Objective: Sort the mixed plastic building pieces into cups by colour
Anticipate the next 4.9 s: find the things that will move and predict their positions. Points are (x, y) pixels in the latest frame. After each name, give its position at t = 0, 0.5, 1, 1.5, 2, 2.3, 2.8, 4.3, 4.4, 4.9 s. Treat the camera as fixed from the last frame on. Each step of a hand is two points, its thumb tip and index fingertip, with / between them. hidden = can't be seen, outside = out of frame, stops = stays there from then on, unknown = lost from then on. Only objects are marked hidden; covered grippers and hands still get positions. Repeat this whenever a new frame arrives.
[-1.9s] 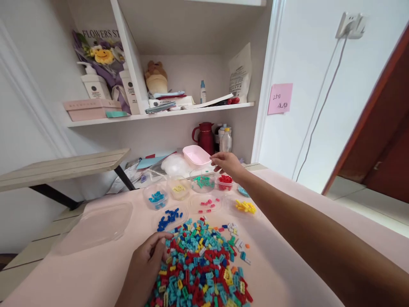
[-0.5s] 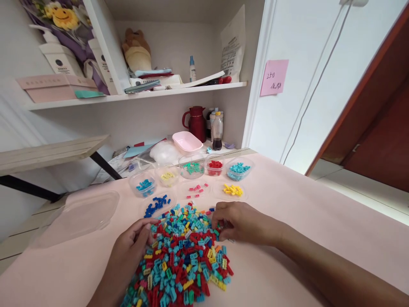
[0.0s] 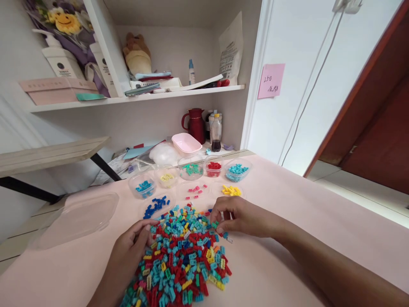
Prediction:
small green building piece: (215, 226) (215, 204) (196, 209) hidden hidden hidden hidden hidden hidden hidden
left hand: (153, 225)/(157, 221) (155, 227)/(158, 226) (147, 226)/(156, 227) (143, 228)/(153, 228) (149, 226)/(154, 223) (152, 225)/(154, 221) stops
right hand: (219, 233)/(215, 226) (219, 207)/(216, 208) (199, 213)/(199, 211) (192, 162)/(189, 161) (225, 205)/(219, 205) (226, 209)/(216, 208) (221, 213)/(212, 214) (225, 232)/(219, 235) (225, 233)/(217, 237) (218, 226)/(213, 227)

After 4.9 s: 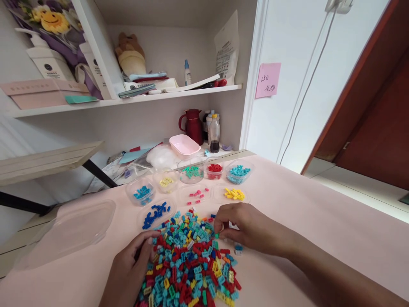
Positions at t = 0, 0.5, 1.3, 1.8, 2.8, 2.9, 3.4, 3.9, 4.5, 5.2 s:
small green building piece: (217, 236) (217, 231) (199, 159) hidden hidden hidden hidden hidden hidden hidden
left hand: (154, 238)/(158, 235) (154, 238)/(157, 235) (148, 237)/(155, 235) (145, 239)/(152, 233) (151, 236)/(154, 229) (147, 235)/(150, 228) (105, 245)/(111, 234) (124, 240)/(127, 231) (130, 237)/(134, 229) (132, 236)/(136, 229)
right hand: (224, 235)/(218, 236) (224, 231)/(219, 234) (197, 161)/(198, 161) (203, 172)/(202, 179) (215, 233)/(211, 237) (218, 227)/(212, 232) (218, 235)/(214, 237) (221, 220)/(214, 222) (222, 229)/(210, 229) (224, 223)/(210, 221)

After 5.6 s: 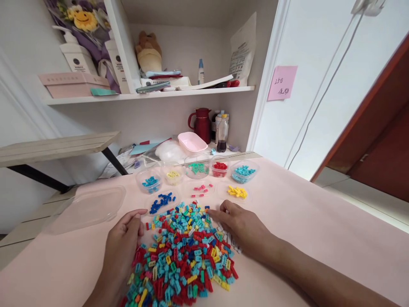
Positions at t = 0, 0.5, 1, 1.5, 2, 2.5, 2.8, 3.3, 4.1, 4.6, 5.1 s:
small pink building piece: hidden hidden hidden hidden (222, 220) (222, 220) (222, 221) (223, 221) (221, 213) stops
left hand: (143, 216)/(147, 212) (145, 216)/(148, 213) (147, 216)/(150, 210) (149, 217)/(152, 210) (151, 217)/(153, 211) (151, 217)/(153, 211) (151, 215)/(153, 211) (151, 216)/(153, 212) stops
right hand: (226, 228)/(208, 213) (223, 218)/(211, 210) (224, 219)/(215, 216) (228, 219)/(217, 218) (234, 221)/(228, 223) (230, 220)/(223, 221) (231, 220)/(225, 224) (233, 222)/(227, 222) (228, 213)/(225, 215) (228, 212)/(226, 214) (232, 214)/(225, 215)

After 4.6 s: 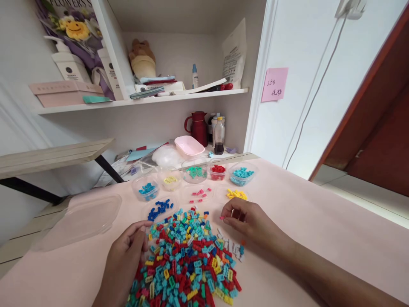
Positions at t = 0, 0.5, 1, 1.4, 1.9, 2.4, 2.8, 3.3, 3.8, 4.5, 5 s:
small pink building piece: (222, 218) (224, 219) (224, 224) (224, 226) (224, 229) (223, 229) (219, 223) hidden hidden hidden hidden
right hand: (227, 218)/(226, 221) (232, 220)/(225, 221) (235, 225)/(226, 227) (234, 227)/(225, 226) (235, 228)/(229, 232) (234, 231)/(228, 231) (227, 223)/(222, 225) (195, 189)/(194, 188) (215, 193)/(213, 198) (222, 217)/(213, 221) (219, 216)/(206, 216)

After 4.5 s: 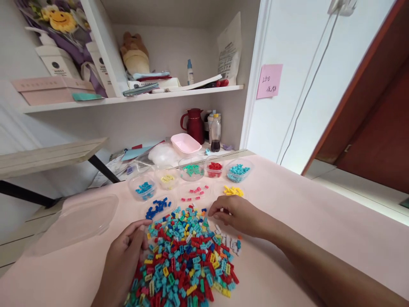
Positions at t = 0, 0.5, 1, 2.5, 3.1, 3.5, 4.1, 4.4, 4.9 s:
small light blue building piece: hidden hidden hidden (210, 208) (232, 169) hidden hidden hidden hidden
right hand: (219, 214)/(210, 218) (216, 213)/(203, 214) (217, 214)/(208, 217) (211, 213)/(213, 210) (236, 172)/(234, 171) (249, 162)/(244, 161) (210, 218)/(197, 216) (211, 219)/(200, 220) (215, 214)/(205, 217)

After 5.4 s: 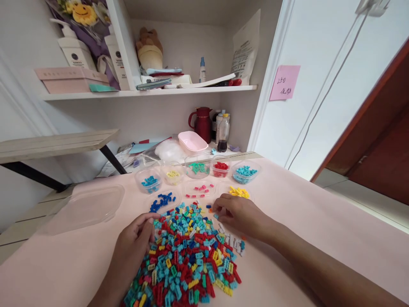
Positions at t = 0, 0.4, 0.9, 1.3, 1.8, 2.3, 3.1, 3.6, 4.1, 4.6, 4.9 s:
right hand: (226, 216)/(215, 215) (222, 216)/(215, 218) (222, 216)/(212, 217) (224, 209)/(217, 208) (274, 156)/(268, 155) (237, 221)/(237, 230) (233, 219)/(225, 222) (230, 220)/(236, 225) (231, 222)/(228, 226) (228, 226)/(222, 227) (222, 220)/(221, 221)

